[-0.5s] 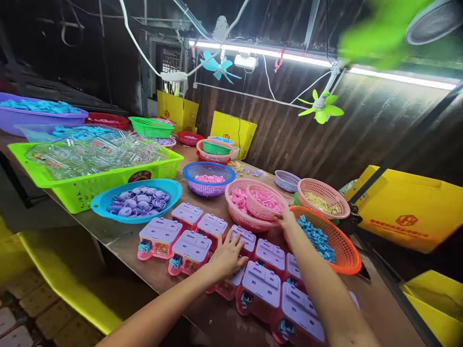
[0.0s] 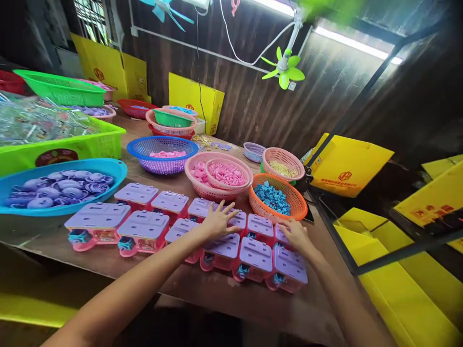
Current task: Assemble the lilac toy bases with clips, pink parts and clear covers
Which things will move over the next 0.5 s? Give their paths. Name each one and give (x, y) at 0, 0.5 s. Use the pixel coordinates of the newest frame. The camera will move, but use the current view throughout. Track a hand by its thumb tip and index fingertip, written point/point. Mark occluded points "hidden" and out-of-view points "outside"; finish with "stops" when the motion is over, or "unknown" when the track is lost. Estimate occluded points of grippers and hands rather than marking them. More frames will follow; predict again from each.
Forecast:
right hand: (280, 224)/(277, 221) (272, 238)/(274, 226)

